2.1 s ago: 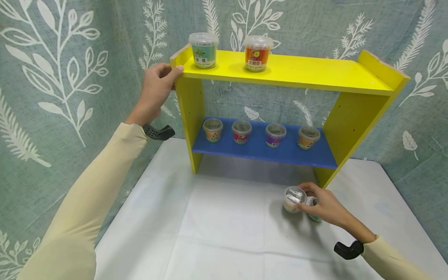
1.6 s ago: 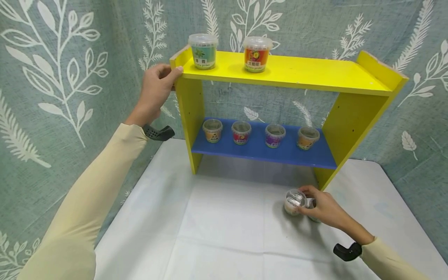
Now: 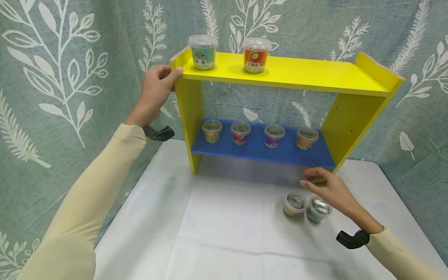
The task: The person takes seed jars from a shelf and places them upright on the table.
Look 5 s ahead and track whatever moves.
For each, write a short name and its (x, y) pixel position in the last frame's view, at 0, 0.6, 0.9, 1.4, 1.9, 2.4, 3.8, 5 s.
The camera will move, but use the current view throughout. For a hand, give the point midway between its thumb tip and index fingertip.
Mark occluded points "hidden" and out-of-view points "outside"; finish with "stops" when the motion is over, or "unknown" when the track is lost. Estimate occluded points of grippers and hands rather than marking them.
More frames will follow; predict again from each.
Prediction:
right hand: (294, 179) (288, 162) (287, 151) (290, 133) (292, 113) (289, 95) (265, 51) (247, 47)

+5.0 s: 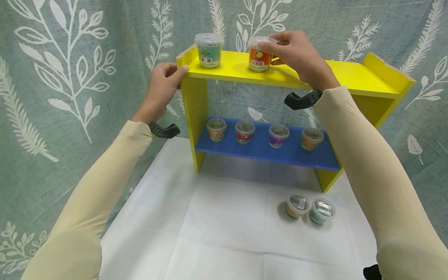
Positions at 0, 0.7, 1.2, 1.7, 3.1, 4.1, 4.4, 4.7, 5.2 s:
seed jar with red flower label: (261, 54) (262, 54) (257, 54) (256, 61) (269, 107) (280, 134) (282, 142) (282, 148) (284, 158)
right hand: (254, 45) (255, 45) (252, 43) (250, 50) (264, 98) (275, 127) (277, 135) (279, 143) (279, 153)

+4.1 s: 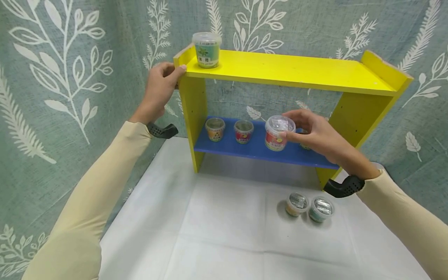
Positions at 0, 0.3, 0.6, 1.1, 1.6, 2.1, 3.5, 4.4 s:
seed jar with red flower label: (279, 133) (281, 141) (281, 147) (283, 157) (282, 165) (279, 175) (274, 195) (274, 200)
right hand: (273, 126) (276, 135) (277, 142) (277, 152) (276, 161) (273, 172) (266, 192) (268, 194)

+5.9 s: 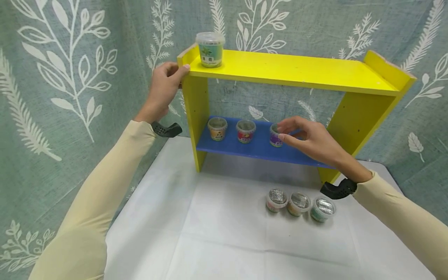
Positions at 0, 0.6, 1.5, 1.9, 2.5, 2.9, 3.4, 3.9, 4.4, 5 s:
seed jar with green label: (210, 50) (210, 50) (210, 50) (210, 50) (210, 50) (210, 49) (210, 50) (215, 51) (221, 49) (231, 62)
right hand: (271, 132) (263, 106) (231, 70) (220, 56) (211, 36) (208, 37) (202, 40) (208, 39) (213, 40) (226, 53)

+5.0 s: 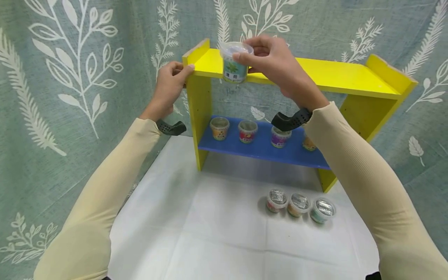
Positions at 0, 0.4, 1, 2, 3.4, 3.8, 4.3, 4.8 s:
seed jar with green label: (236, 63) (243, 68) (250, 93) (257, 122) (263, 152) (262, 162) (259, 173) (259, 182)
right hand: (231, 53) (237, 59) (246, 84) (253, 116) (258, 148) (257, 158) (254, 170) (254, 178)

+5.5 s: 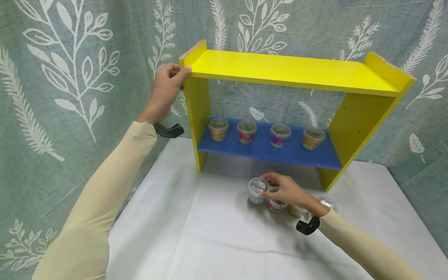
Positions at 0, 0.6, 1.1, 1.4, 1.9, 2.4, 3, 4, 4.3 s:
right hand: (251, 186) (249, 191) (249, 191) (250, 192) (261, 174) (289, 154) (307, 143) (311, 132) (309, 133)

